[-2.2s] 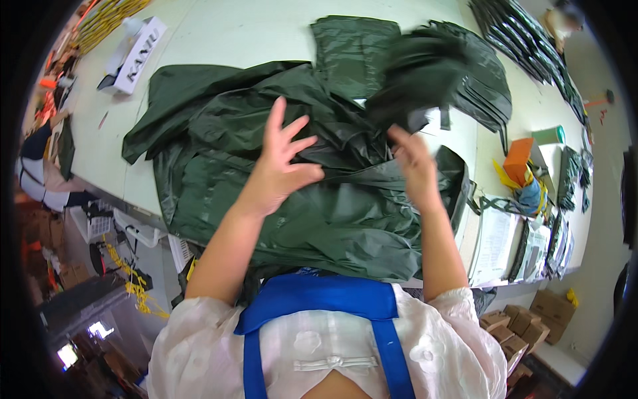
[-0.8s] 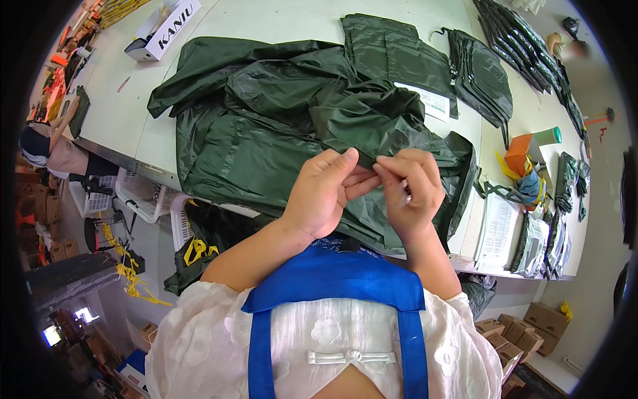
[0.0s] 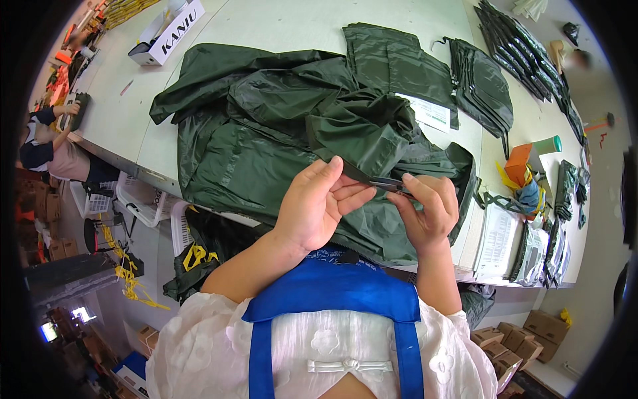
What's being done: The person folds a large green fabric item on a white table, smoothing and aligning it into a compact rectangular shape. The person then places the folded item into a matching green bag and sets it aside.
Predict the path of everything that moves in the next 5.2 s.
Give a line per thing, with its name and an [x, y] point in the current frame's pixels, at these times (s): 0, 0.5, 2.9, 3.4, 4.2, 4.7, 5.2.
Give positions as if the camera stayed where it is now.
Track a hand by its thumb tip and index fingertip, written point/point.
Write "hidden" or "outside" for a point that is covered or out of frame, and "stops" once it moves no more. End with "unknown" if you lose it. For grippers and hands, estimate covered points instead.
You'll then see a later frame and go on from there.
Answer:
dark green raincoat: [304, 150] [305, 149] [311, 152] [286, 149] [305, 115] [300, 114] [300, 112]
small thread snips: [391, 186] hidden hidden hidden [328, 113] [382, 106] [346, 117]
left hand: [330, 157]/[355, 162] [362, 208]/[357, 167] [269, 147]/[266, 130] [306, 159]/[301, 154] [315, 140]/[318, 128] [329, 132]/[326, 120] [342, 138]/[343, 125]
right hand: [388, 194]/[407, 178] [410, 165]/[381, 162] [523, 208]/[521, 198] [314, 69]/[310, 71] [329, 129]/[311, 117] [359, 125]/[358, 119] [344, 129]/[332, 115]

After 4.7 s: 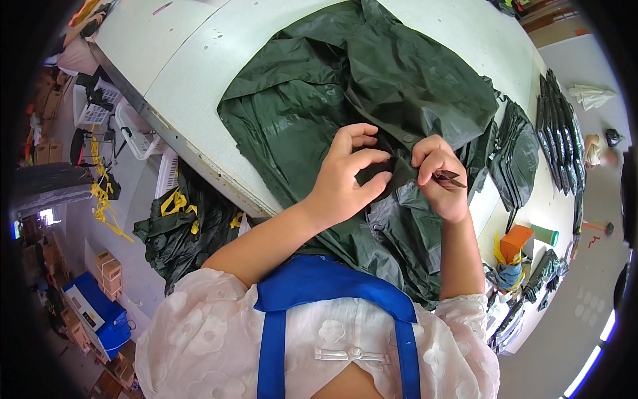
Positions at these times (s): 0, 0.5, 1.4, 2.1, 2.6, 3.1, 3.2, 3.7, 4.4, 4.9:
dark green raincoat: [359, 140] [358, 136] [342, 136] [340, 140] [336, 151] [341, 159] [338, 159] [375, 174] [404, 185] [412, 193]
small thread snips: [448, 180] [407, 170] [347, 135] [288, 173] [341, 159] [343, 160] [357, 159] hidden hidden [509, 228]
left hand: [380, 174]/[383, 160] [389, 183]/[398, 172] [249, 164]/[243, 154] [272, 156]/[274, 152] [291, 170]/[289, 169] [311, 204]/[308, 201] [316, 215]/[312, 210] [293, 169]/[274, 172] [306, 130]/[311, 107] [373, 118]/[376, 77]
right hand: [415, 182]/[420, 181] [399, 181]/[393, 159] [343, 143]/[346, 134] [282, 187]/[283, 187] [326, 182]/[322, 172] [327, 188]/[336, 174] [335, 179]/[346, 169] [463, 175]/[460, 174] [499, 208]/[507, 208] [361, 156]/[357, 163]

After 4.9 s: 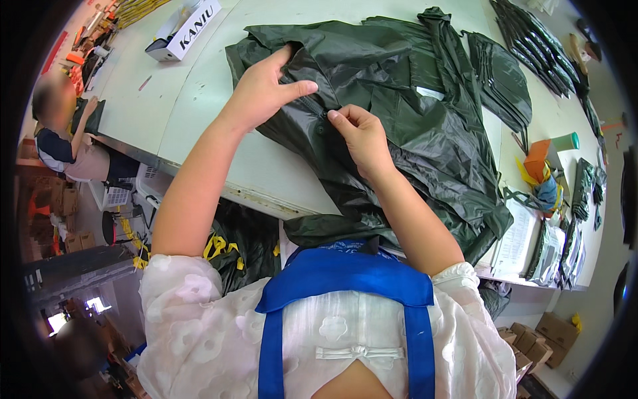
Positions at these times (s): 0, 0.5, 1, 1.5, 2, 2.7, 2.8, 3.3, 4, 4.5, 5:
dark green raincoat: [384, 125] [398, 131] [373, 147] [368, 146] [378, 152] [376, 155] [376, 152] [374, 150] [371, 150] stops
left hand: [313, 76]/[307, 53] outside [221, 76]/[211, 69] [388, 207]/[404, 198] [385, 195]/[389, 192] [381, 203]/[387, 202] [381, 203]/[388, 202] [377, 207]/[387, 204] [378, 204]/[388, 202] [393, 222]/[405, 220] [407, 261]/[426, 251]
right hand: [330, 115]/[333, 124] [449, 188]/[450, 192] [459, 243]/[463, 245] [445, 228]/[458, 225] [457, 259]/[462, 257] [445, 238]/[449, 235] [436, 237]/[441, 234] [433, 240]/[443, 234] [442, 240]/[444, 238] [437, 241]/[441, 240] [436, 243]/[438, 242]

